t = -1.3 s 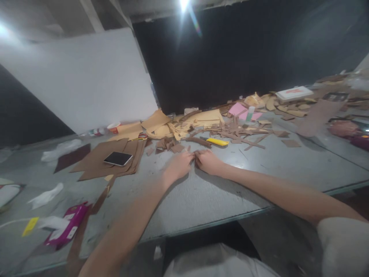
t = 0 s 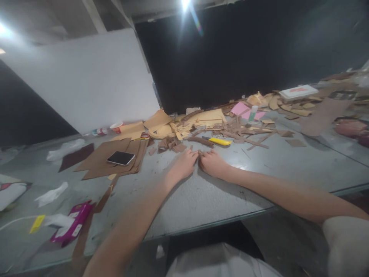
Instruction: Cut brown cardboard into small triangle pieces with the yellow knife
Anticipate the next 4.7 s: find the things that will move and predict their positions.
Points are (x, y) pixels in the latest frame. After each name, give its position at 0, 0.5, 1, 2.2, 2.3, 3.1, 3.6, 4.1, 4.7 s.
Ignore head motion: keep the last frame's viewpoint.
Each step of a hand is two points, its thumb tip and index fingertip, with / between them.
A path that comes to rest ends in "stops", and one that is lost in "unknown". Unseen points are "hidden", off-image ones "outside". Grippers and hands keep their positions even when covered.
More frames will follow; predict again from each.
right hand: (201, 162)/(200, 157) (201, 158)/(202, 157) (203, 157)/(205, 159) (200, 155)/(201, 156) (200, 155)/(201, 155) (200, 154)/(201, 153) (202, 155)/(204, 158) (207, 158)/(203, 158) (205, 159)/(203, 158)

